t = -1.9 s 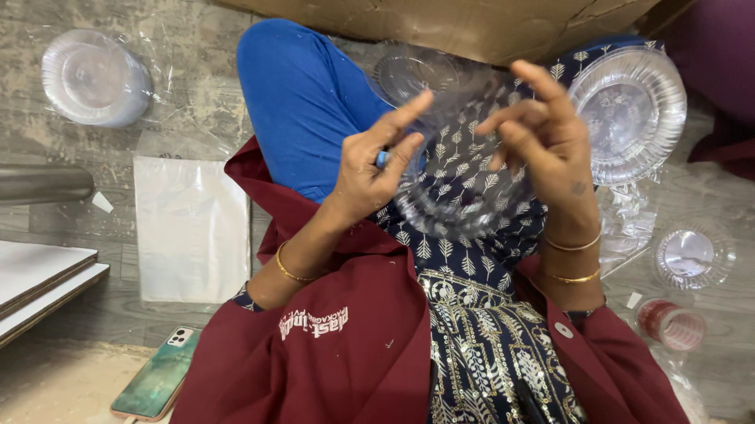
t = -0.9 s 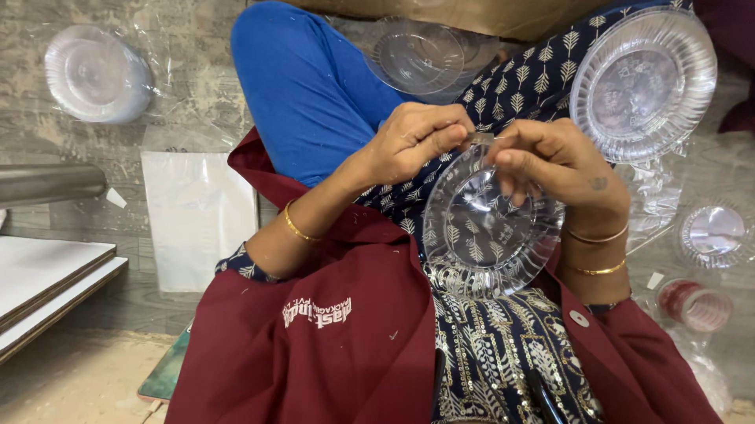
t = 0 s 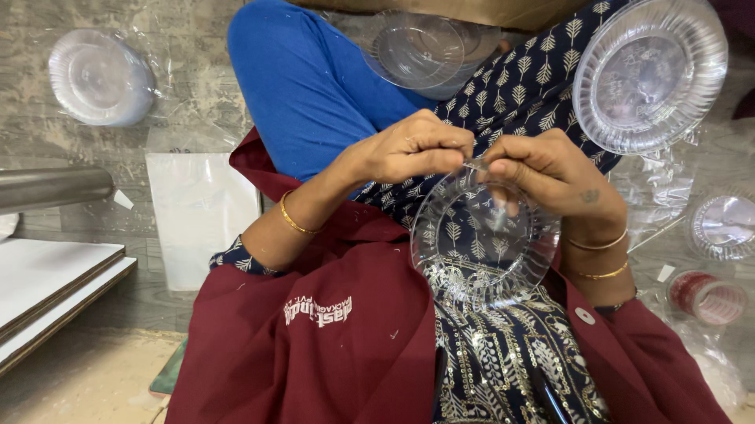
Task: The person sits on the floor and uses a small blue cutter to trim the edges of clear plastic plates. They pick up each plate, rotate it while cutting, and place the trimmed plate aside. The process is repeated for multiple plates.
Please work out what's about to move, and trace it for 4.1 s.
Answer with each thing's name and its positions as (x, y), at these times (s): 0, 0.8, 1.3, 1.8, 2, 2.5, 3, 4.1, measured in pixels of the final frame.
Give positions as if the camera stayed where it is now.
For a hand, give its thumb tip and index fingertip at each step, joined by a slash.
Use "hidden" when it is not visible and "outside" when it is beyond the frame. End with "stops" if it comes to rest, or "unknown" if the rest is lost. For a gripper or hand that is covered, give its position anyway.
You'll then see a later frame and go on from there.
small blue cutter: (465, 163) (467, 146) (466, 163) (443, 182) (462, 154) (455, 174) (436, 194) (443, 212)
clear plastic plate: (485, 233) (500, 227) (493, 235) (499, 234) (497, 232) (496, 237) (499, 240) (508, 234)
left hand: (458, 166)/(448, 170) (433, 231)/(468, 145) (426, 243)/(455, 168) (438, 239)/(432, 179) (431, 236)/(451, 159) (432, 242)/(442, 178) (436, 239)/(425, 193) (443, 247)/(425, 207)
right hand: (492, 165)/(482, 178) (521, 154)/(511, 170) (508, 166)/(501, 181) (516, 164)/(506, 177) (513, 164)/(506, 179) (508, 170)/(500, 184) (517, 170)/(506, 184) (529, 168)/(521, 183)

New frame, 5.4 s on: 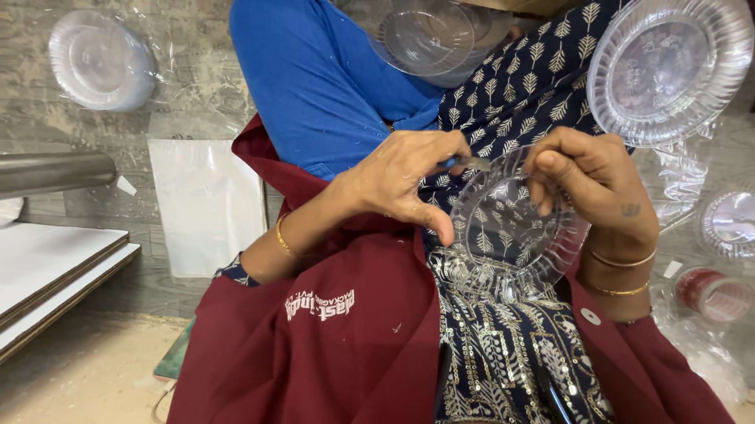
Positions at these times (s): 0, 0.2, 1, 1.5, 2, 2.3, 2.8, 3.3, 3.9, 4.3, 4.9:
small blue cutter: (460, 161) (464, 171) (461, 164) (456, 180) (449, 186) (457, 172) (447, 190) (455, 171) (451, 186) (443, 207) (450, 185)
left hand: (448, 243)/(456, 164) (452, 245)/(455, 173) (448, 256)/(456, 168) (445, 260)/(434, 189) (458, 249)/(444, 188) (454, 250)/(454, 175) (445, 252)/(433, 194) (447, 263)/(458, 169) (451, 258)/(436, 192) (455, 250)/(433, 205) (454, 266)/(441, 189)

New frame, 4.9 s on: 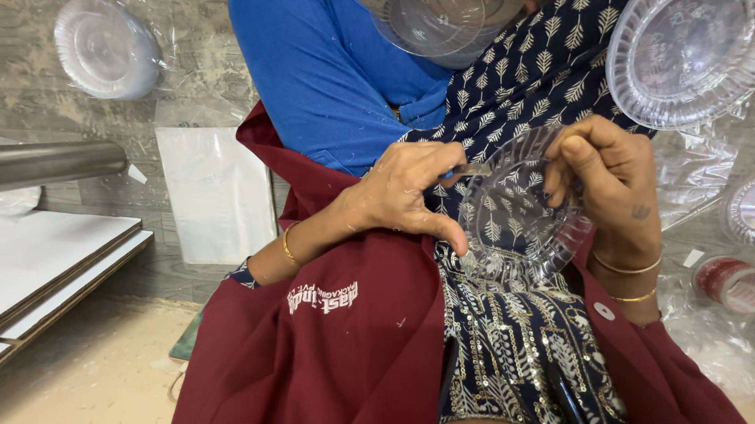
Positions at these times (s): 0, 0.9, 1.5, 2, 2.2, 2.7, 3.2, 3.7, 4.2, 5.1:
small blue cutter: (459, 172) (456, 177) (456, 169) (418, 156) (410, 130) (389, 89) (357, 62) (271, 62) outside outside
clear plastic plate: (527, 206) (525, 206) (525, 202) (647, 143) (700, 55) hidden hidden hidden hidden hidden
stack of clear fluted plates: (688, 49) (688, 49) (688, 49) (688, 49) (688, 49) outside outside hidden hidden (741, 121)
clear plastic plate: hidden hidden hidden hidden hidden hidden outside (424, 5) outside outside
left hand: (462, 255)/(449, 177) (460, 252)/(443, 180) (461, 236)/(447, 171) (439, 189)/(427, 161) (441, 144)/(420, 133) (422, 90)/(400, 95) (384, 60)/(369, 79) (280, 52)/(300, 76) (378, 1)/outside outside
right hand: (569, 135)/(554, 153) (567, 141)/(554, 157) (569, 137)/(553, 155) (728, 68)/(704, 74) outside/(745, 9) outside (738, 100)/outside (470, 46)/(526, 12) outside outside

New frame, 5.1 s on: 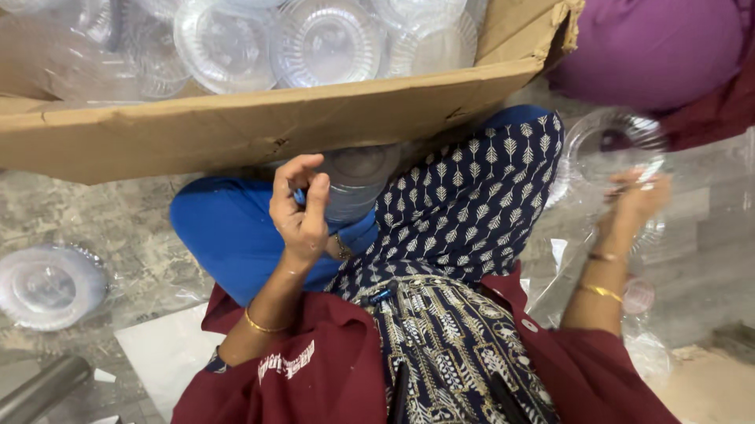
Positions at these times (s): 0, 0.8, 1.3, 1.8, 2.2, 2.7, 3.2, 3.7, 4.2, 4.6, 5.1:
small blue cutter: (301, 192) (257, 197) (276, 221) (267, 227) (269, 230) (270, 223) (301, 201) (324, 194) (321, 196) (308, 202) (302, 206)
clear plastic plate: hidden (343, 177) (349, 201) (630, 110) hidden hidden hidden hidden hidden hidden hidden
large cardboard box: (283, 94) (283, 94) (283, 94) (283, 94) (283, 94) (283, 94) (283, 94) (285, 115) (265, 128) (236, 146) (236, 146)
left hand: (324, 177)/(315, 158) (282, 183)/(266, 165) (307, 202)/(280, 181) (295, 205)/(253, 190) (297, 207)/(254, 190) (296, 211)/(263, 193) (323, 195)/(307, 181) (342, 195)/(323, 182) (341, 196)/(323, 179) (328, 199)/(314, 181) (323, 201)/(309, 184)
right hand: (640, 155)/(642, 159) (390, 195)/(379, 184) (420, 224)/(436, 164) (669, 133)/(707, 118) (600, 145)/(610, 141) (390, 193)/(378, 180) (385, 186)/(370, 174) (402, 104)/(385, 67) unknown

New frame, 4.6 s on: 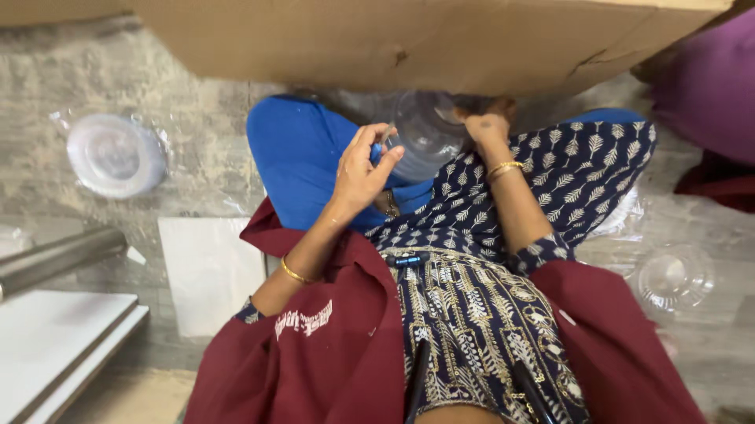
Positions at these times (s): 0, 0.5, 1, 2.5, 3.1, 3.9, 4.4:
stack of clear plastic plates: (425, 132) (421, 141) (417, 165) (441, 134) stops
left hand: (399, 151)/(391, 130) (394, 151)/(385, 131) (392, 151)/(372, 126) (398, 155)/(383, 129) stops
right hand: (443, 103)/(487, 107) (449, 122)/(454, 120) (443, 172)/(457, 145) (466, 131)/(482, 118) (466, 127)/(480, 115) (466, 124)/(481, 109) (464, 124)/(476, 107)

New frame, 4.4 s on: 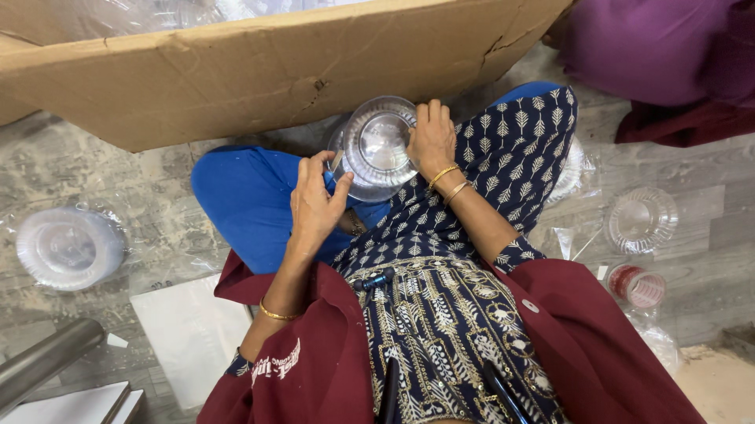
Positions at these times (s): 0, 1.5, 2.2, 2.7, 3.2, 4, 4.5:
small blue cutter: (332, 174) (333, 176) (328, 176) (326, 180) (325, 181) (328, 178) (313, 177)
clear plastic plate: (386, 139) (384, 143) (384, 136) (378, 148) stops
left hand: (350, 174)/(330, 153) (353, 174)/(335, 154) (349, 170)/(329, 146) (344, 170)/(338, 153) (341, 166)/(316, 136) (343, 166)/(326, 133) (334, 158)/(312, 117)
right hand: (410, 129)/(417, 111) (409, 128)/(412, 111) (423, 112)/(433, 99) (408, 122)/(418, 102) (406, 122)/(417, 100) (412, 122)/(424, 107) (411, 131)/(412, 95)

